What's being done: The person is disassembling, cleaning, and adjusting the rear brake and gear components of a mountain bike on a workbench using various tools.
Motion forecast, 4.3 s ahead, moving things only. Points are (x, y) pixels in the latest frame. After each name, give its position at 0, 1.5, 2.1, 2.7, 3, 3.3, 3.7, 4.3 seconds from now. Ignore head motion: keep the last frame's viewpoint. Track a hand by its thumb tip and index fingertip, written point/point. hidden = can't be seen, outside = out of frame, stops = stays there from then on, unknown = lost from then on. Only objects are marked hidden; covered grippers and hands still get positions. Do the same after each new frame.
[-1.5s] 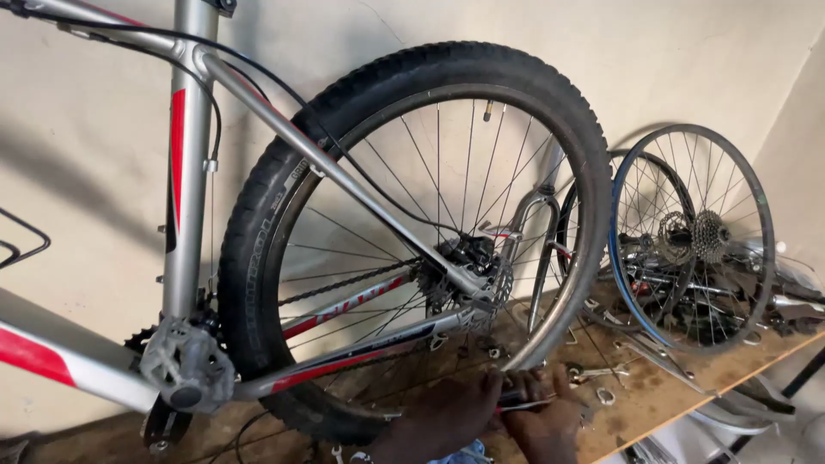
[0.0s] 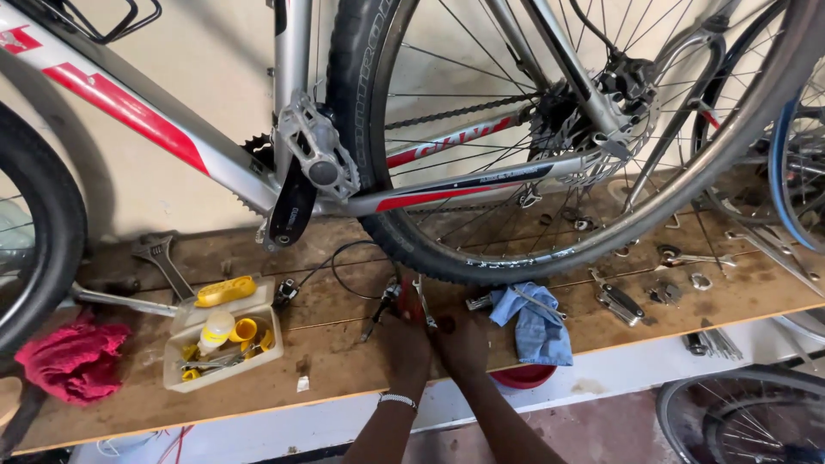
small silver combination wrench: (539, 304) (547, 279) (679, 203) (659, 59) (657, 57) (668, 50) (660, 56) (687, 15)
red-handled pliers: (409, 302) (472, 269) (472, 269) hidden hidden hidden hidden hidden
silver ratchet wrench: (424, 303) (457, 284) (457, 284) hidden hidden hidden hidden hidden
left hand: (403, 315)/(398, 314) (534, 281)/(531, 289) (589, 199)/(596, 201) (619, 34)/(627, 27) (616, 34)/(626, 31) (613, 36)/(624, 31) (610, 37)/(624, 28) (615, 27)/(635, 25)
right hand: (433, 331)/(439, 321) (549, 286)/(556, 293) (679, 224)/(666, 229) (673, 76)/(656, 95) (676, 64)/(660, 85) (693, 53)/(671, 62) (680, 59)/(663, 67) outside

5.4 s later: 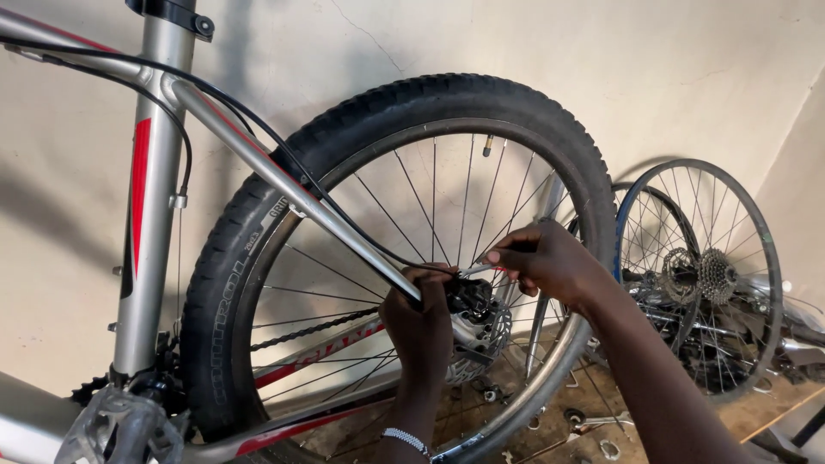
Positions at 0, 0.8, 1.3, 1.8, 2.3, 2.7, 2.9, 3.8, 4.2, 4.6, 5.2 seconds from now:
small silver combination wrench: (485, 266) (479, 259) (482, 260) (485, 261) (484, 263) (479, 260) (475, 259) (465, 268) (467, 267) stops
left hand: (426, 274)/(447, 273) (430, 287)/(446, 278) (430, 289)/(448, 281) (427, 285)/(450, 276) (432, 290)/(449, 282) (431, 291)/(449, 281) (431, 291)/(451, 279) (435, 288)/(445, 276) (435, 288)/(447, 275) (436, 290)/(450, 276) (427, 290)/(446, 276)
right hand: (492, 257)/(491, 261) (499, 217)/(492, 230) (499, 221)/(493, 230) (504, 220)/(502, 227) (500, 228)/(497, 242) (506, 211)/(497, 218) (513, 191)/(496, 197) (521, 192)/(509, 196) (510, 207)/(498, 195) (506, 183)/(493, 196) (521, 193)/(495, 200)

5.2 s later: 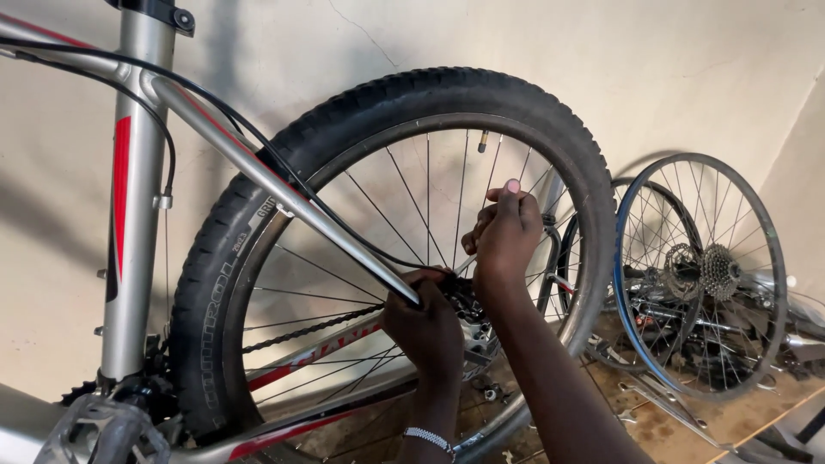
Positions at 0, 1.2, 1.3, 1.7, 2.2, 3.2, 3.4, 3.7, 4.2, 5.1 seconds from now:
small silver combination wrench: (468, 263) (490, 250) (496, 250) (499, 255) (501, 251) (491, 247) (484, 247) (482, 245) (477, 243) (473, 259)
right hand: (517, 189)/(491, 196) (481, 218)/(465, 242) (483, 230)/(466, 261) (504, 240)/(477, 253) (508, 241)/(496, 270) (482, 237)/(474, 256) (473, 237)/(466, 256) (472, 236)/(467, 256) (477, 203)/(464, 246) (497, 217)/(490, 240)

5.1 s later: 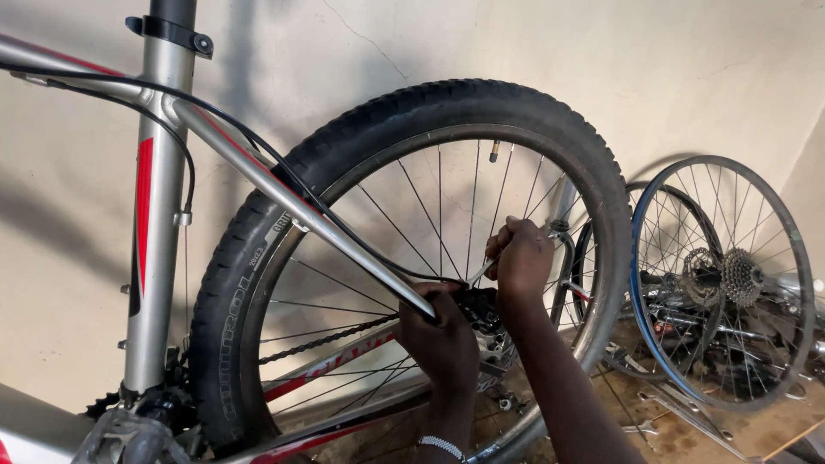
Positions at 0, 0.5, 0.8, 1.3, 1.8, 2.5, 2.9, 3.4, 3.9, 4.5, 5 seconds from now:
small silver combination wrench: (487, 267) (502, 246) (477, 270) (482, 269) (488, 268) (499, 269) (499, 269) (483, 262) (487, 253) (515, 249) (500, 274)
right hand: (511, 225)/(505, 248) (537, 203)/(495, 237) (505, 224)/(506, 224) (508, 209)/(506, 231) (521, 225)/(522, 246) (555, 227)/(544, 257) (555, 224)/(538, 249) (517, 210)/(496, 231) (496, 206)/(476, 255) (527, 224)/(498, 254) (506, 273)/(495, 274)

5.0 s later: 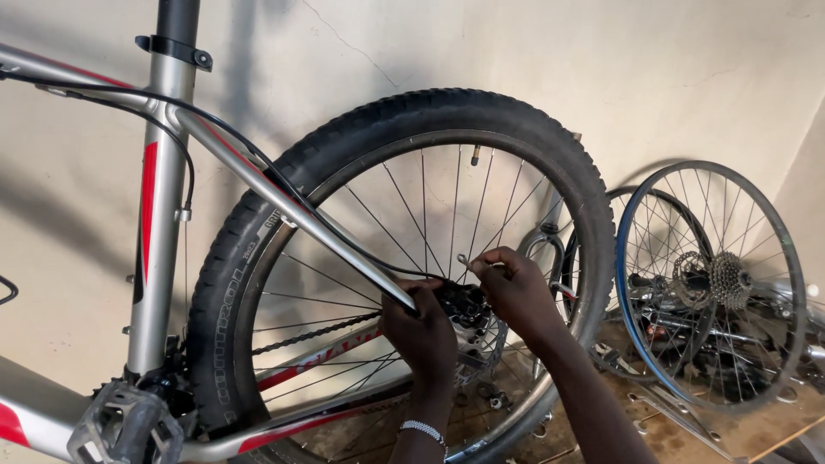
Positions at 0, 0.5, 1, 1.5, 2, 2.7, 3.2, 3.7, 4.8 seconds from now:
small silver combination wrench: (474, 267) (509, 285) (511, 376) outside outside outside outside outside outside
left hand: (414, 297)/(429, 291) (415, 294)/(422, 289) (446, 377)/(443, 371) outside outside outside outside outside outside
right hand: (480, 266)/(471, 267) (514, 286)/(494, 304) (524, 376)/(497, 391) outside outside outside outside outside outside

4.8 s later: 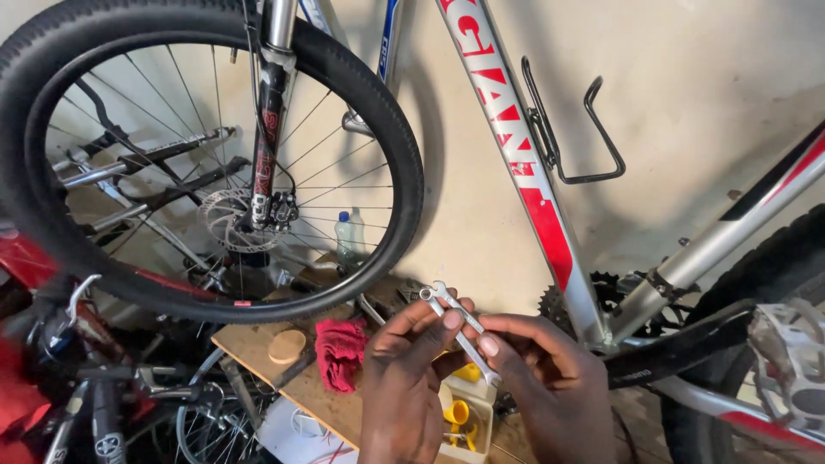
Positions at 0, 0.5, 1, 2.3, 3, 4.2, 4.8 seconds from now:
small silver combination wrench: (459, 336) (445, 329) (464, 347) (530, 346) (729, 407) hidden hidden
small silver open-ended wrench: (465, 316) (460, 312) (483, 331) (564, 335) (803, 413) outside outside
left hand: (455, 313)/(460, 306) (438, 305)/(441, 291) (457, 314)/(459, 295) (536, 321)/(530, 288) (738, 368)/(698, 333) outside outside
right hand: (486, 342)/(478, 324) (499, 353)/(489, 326) (541, 364)/(510, 342) (612, 371)/(608, 358) outside outside outside

